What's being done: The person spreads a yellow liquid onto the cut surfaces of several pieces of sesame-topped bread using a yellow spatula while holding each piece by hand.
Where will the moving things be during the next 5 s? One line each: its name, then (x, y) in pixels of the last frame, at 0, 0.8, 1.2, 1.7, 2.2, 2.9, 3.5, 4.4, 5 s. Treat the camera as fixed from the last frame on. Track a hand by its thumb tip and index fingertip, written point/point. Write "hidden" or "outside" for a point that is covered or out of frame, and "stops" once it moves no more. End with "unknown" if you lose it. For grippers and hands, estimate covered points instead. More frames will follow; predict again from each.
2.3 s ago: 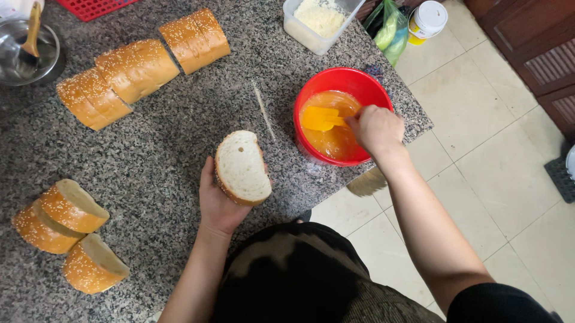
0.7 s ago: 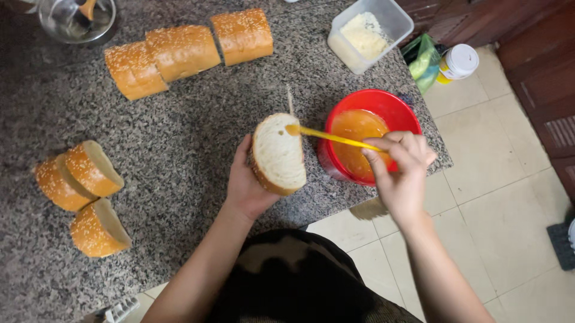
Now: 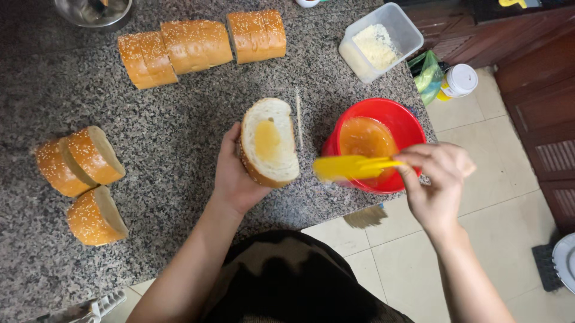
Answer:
yellow spatula: (356, 167) (339, 158) (329, 168) (327, 134) (349, 117) (341, 146) (329, 126) (321, 133) (290, 164)
sesame bread slice: (270, 143) (284, 147) (287, 152) (290, 163) (286, 155) (254, 129) (269, 139) (280, 149) (266, 141)
left hand: (238, 124)/(270, 116) (252, 133)/(286, 122) (256, 137)/(290, 130) (261, 144)/(293, 133) (254, 142)/(288, 130) (213, 125)/(249, 100) (229, 131)/(265, 113) (245, 138)/(277, 125) (234, 132)/(268, 119)
right hand: (396, 165)/(398, 161) (363, 173)/(364, 167) (361, 178)/(365, 169) (360, 150)/(365, 144) (375, 145)/(383, 142) (367, 169)/(366, 165) (360, 148)/(362, 145) (360, 148)/(363, 144) (337, 177)/(328, 166)

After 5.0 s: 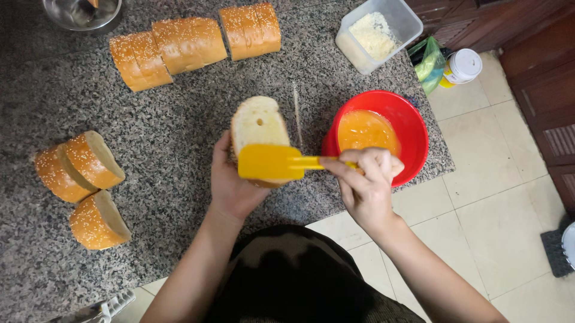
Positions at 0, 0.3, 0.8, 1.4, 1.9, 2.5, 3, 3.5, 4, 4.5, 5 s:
yellow spatula: (286, 162) (302, 178) (294, 172) (306, 166) (309, 173) (391, 130) (369, 131) (361, 129) (373, 125) (363, 127) (360, 131)
sesame bread slice: (261, 140) (243, 132) (237, 128) (232, 121) (231, 123) (248, 157) (245, 165) (254, 180) (254, 181) (257, 180) (271, 158)
left hand: (228, 132)/(262, 117) (208, 127)/(238, 108) (200, 124)/(232, 103) (192, 120)/(222, 96) (192, 118)/(221, 94) (240, 149)/(230, 145) (243, 165)/(210, 168) (259, 192)/(233, 175) (263, 190)/(240, 160) (270, 182)/(259, 161) (236, 141)/(280, 137)
right hand: (334, 173)/(324, 163) (344, 177)/(341, 170) (335, 177)/(332, 169) (337, 186)/(331, 185) (348, 194)/(342, 189) (421, 152)/(420, 150) (394, 143)/(397, 143) (381, 135)/(386, 136) (401, 140)/(400, 141) (384, 138)/(387, 138) (383, 167)/(386, 153)

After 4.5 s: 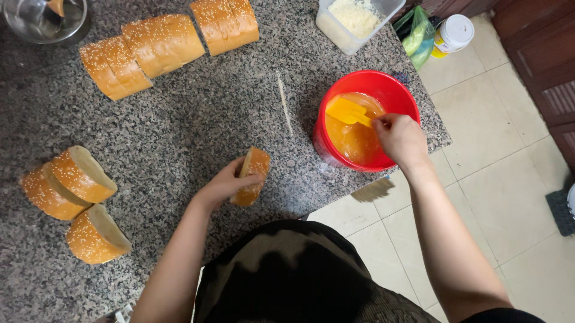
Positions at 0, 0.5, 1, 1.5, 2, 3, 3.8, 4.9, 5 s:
yellow spatula: (353, 113) (345, 120) (300, 157) (357, 133) (295, 148) (314, 101) (306, 112) (300, 149) (290, 155)
sesame bread slice: (251, 177) (258, 155) (256, 145) (252, 145) (258, 156) (257, 155) (253, 155) (212, 132) (213, 133)
left hand: (262, 178)/(252, 157) (219, 142)/(266, 132) (209, 133)/(268, 120) (203, 134)/(262, 121) (214, 146)/(271, 130) (213, 149)/(268, 132) (207, 149)/(262, 132) (164, 142)/(216, 111) (167, 142)/(219, 111)
right hand: (375, 122)/(379, 122) (373, 154)/(374, 140) (347, 171)/(336, 161) (385, 150)/(385, 138) (333, 150)/(327, 143) (351, 116)/(349, 106) (344, 128)/(341, 117) (336, 162)/(330, 152) (329, 167)/(324, 156)

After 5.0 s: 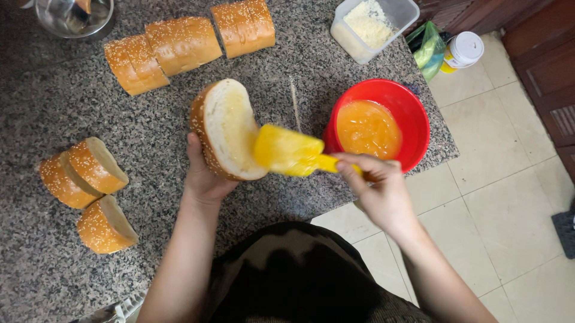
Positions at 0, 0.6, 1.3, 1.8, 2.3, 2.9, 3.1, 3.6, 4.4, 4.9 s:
yellow spatula: (303, 155) (312, 119) (331, 117) (302, 166) (391, 109) (369, 121) (371, 122) (368, 119) (298, 143) (319, 159)
sesame bread slice: (229, 130) (244, 140) (258, 152) (277, 170) (271, 167) (274, 167) (270, 167) (274, 166) (272, 157) (260, 155)
left hand: (186, 136)/(235, 109) (202, 141)/(250, 117) (221, 129)/(272, 123) (251, 137)/(291, 145) (245, 140)/(280, 141) (258, 149)/(277, 149) (254, 150)/(275, 150) (257, 149)/(279, 149) (243, 133)/(283, 130) (229, 136)/(270, 132)
right hand: (340, 168)/(336, 157) (347, 138)/(345, 129) (367, 128)/(364, 118) (346, 159)/(340, 149) (421, 125)/(422, 123) (392, 129)/(396, 129) (394, 130)/(396, 134) (379, 135)/(389, 130) (341, 160)/(337, 153) (350, 169)/(345, 156)

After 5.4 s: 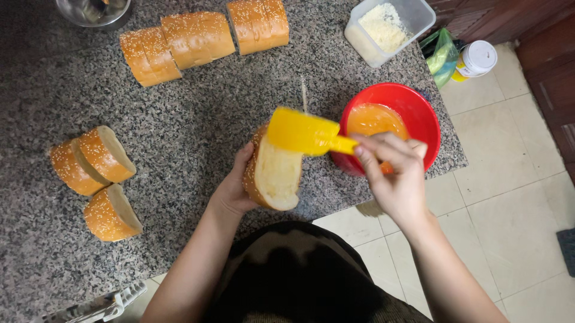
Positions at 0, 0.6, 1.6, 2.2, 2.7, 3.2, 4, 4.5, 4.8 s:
yellow spatula: (316, 136) (320, 124) (313, 130) (326, 118) (322, 134) (309, 167) (312, 161) (308, 168) (274, 166)
sesame bread slice: (273, 167) (274, 163) (276, 155) (273, 152) (266, 148) (245, 139) (236, 132) (217, 142) (197, 189)
left hand: (248, 141)/(287, 139) (247, 139)/(284, 136) (252, 152)/(281, 139) (244, 155)/(282, 141) (235, 146)/(274, 133) (213, 140)/(258, 123) (206, 141)/(248, 122) (196, 138)/(217, 131) (191, 180)/(188, 177)
right hand: (356, 151)/(353, 139) (356, 145)/(354, 134) (348, 155)/(344, 144) (355, 144)/(352, 135) (355, 157)/(350, 146) (350, 180)/(341, 171) (350, 173)/(341, 163) (345, 179)/(336, 173) (310, 177)/(303, 171)

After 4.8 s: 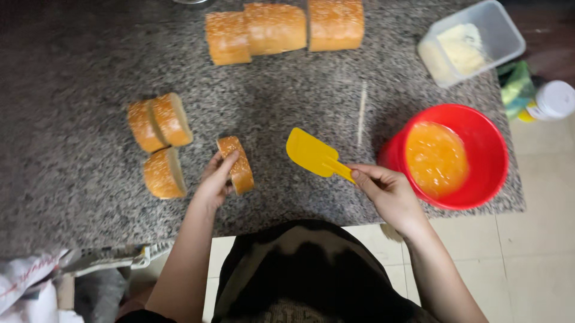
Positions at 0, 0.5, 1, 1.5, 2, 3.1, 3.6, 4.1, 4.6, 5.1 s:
yellow spatula: (322, 158) (298, 162) (283, 155) (286, 155) (289, 151) (319, 131) (321, 133) (414, 105) (443, 155) (438, 152)
sesame bread slice: (236, 164) (213, 177) (204, 180) (191, 174) (194, 169) stops
sesame bread slice: (217, 39) (217, 39) (217, 39) (217, 39) (217, 39) (218, 36) (216, 36) (207, 26) (315, 128) (345, 150)
left hand: (236, 154)/(233, 151) (218, 168)/(205, 168) (227, 208)/(208, 147) (214, 199)/(206, 137) (223, 170)/(201, 118) (227, 46)/(202, 30) (221, 37)/(212, 28) (182, 32)/(202, 20) (287, 116)/(325, 110) (310, 129)/(343, 125)
right hand: (356, 177)/(348, 170) (331, 176)/(325, 170) (317, 166)/(310, 161) (318, 166)/(313, 162) (321, 163)/(317, 161) (340, 156)/(340, 153) (342, 159)/(341, 155) (418, 147)/(421, 138) (456, 179)/(466, 170) (446, 168)/(456, 161)

